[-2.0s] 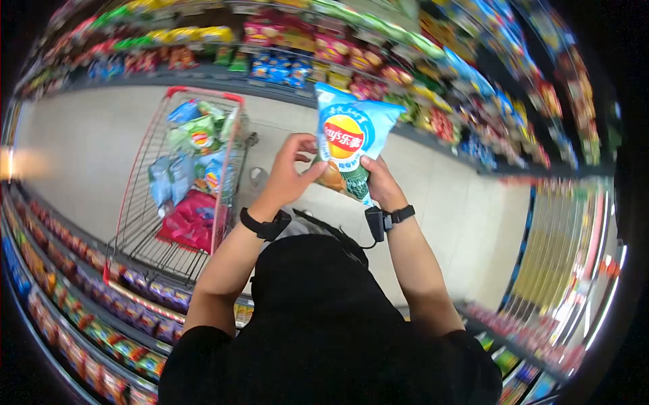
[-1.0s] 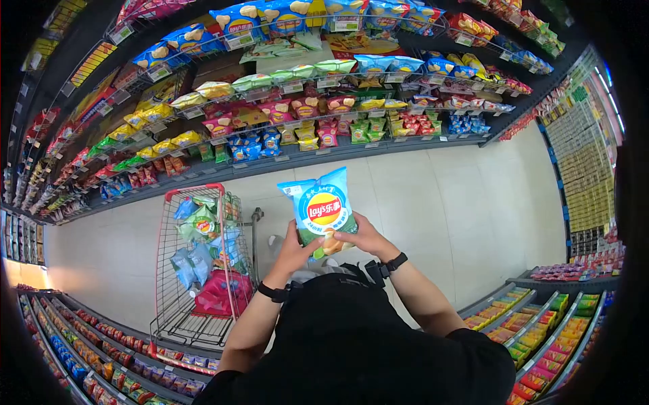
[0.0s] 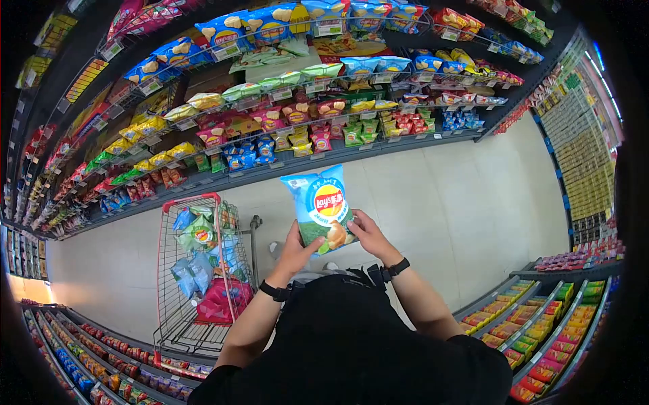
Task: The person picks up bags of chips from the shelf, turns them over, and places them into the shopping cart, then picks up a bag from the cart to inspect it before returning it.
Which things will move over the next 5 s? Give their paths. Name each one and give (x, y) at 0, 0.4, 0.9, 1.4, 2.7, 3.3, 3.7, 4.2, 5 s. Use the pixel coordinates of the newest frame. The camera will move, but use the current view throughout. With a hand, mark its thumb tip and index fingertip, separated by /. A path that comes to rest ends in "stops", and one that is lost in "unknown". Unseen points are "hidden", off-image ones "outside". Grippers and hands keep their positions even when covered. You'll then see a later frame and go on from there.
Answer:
light blue Lay's chip bag: (321, 208) (337, 200) (278, 168) (299, 137) (368, 72) (367, 54) (370, 48) (379, 52) (377, 53)
left hand: (325, 238)/(313, 219) (327, 236)/(320, 204) (284, 194)/(273, 179) (288, 153)/(297, 147) (360, 81)/(358, 76) (366, 45)/(367, 49) (371, 42)/(372, 45) (380, 45)/(375, 43) (373, 53)/(370, 52)
right hand: (348, 223)/(345, 214) (350, 199)/(334, 196) (289, 189)/(299, 170) (319, 162)/(317, 161) (409, 110)/(402, 108) (419, 131)/(416, 130) (420, 134)/(419, 134) (409, 130)/(409, 131) (403, 137)/(402, 137)

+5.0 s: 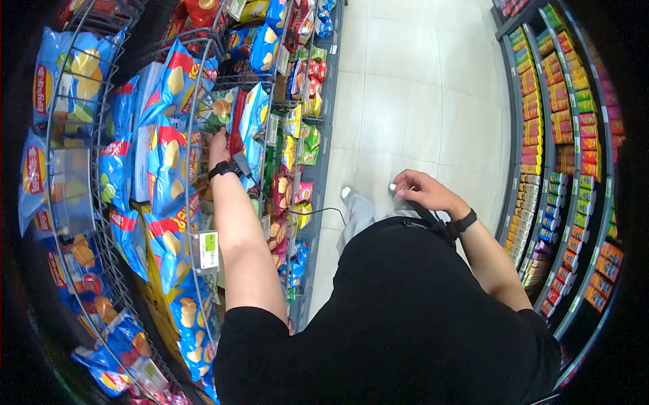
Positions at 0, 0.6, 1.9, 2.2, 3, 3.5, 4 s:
light blue Lay's chip bag: (218, 108) hidden hidden hidden hidden hidden (216, 130)
light blue Lay's chip bag: hidden hidden (385, 362) (382, 350) (369, 391) (384, 330) (390, 360)
left hand: (224, 127)/(220, 128) (301, 243)/(292, 242) (387, 360)/(385, 358) (385, 348)/(383, 347) (399, 381)/(390, 383) (433, 349)/(427, 348) (407, 354)/(389, 350)
right hand: (401, 192)/(396, 186) (413, 184)/(409, 183) (413, 341)/(410, 338) (413, 338)/(415, 335) (395, 378)/(388, 371) (408, 330)/(394, 325) (423, 362)/(404, 359)

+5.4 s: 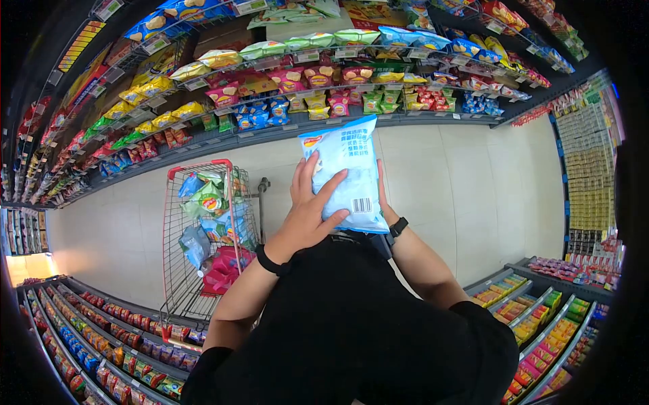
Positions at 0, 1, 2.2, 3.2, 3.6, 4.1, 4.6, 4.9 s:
light blue Lay's chip bag: (345, 174) (395, 153) (397, 56) (381, 24) (385, 15) (370, 13) (369, 15) (386, 13)
left hand: (347, 211)/(345, 176) (397, 181)/(398, 149) (387, 61)/(388, 59) (373, 17)/(367, 17) (371, 16)/(378, 8) (357, 14)/(369, 8) (357, 18)/(357, 11) (377, 16)/(381, 11)
right hand: (382, 157)/(336, 158) (416, 142)/(382, 139) (426, 73)/(418, 69) (472, 72)/(468, 71) (486, 98)/(482, 97) (482, 96)/(479, 97) (476, 90)/(474, 93) (477, 88)/(475, 90)

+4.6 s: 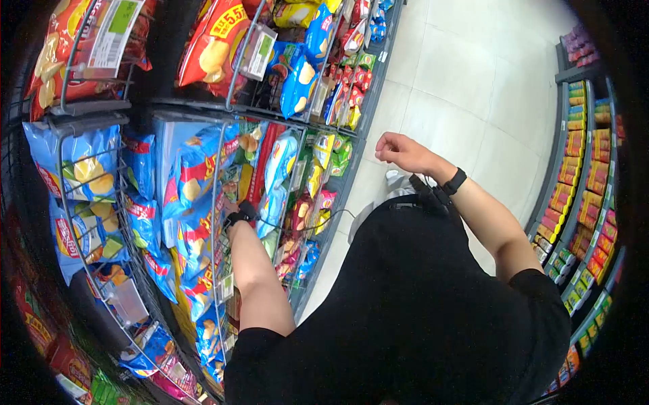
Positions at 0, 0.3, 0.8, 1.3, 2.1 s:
left hand: (233, 206)/(225, 200) (234, 195)/(227, 185) (250, 159)/(248, 148) (234, 151)/(238, 159) (240, 156)/(241, 151)

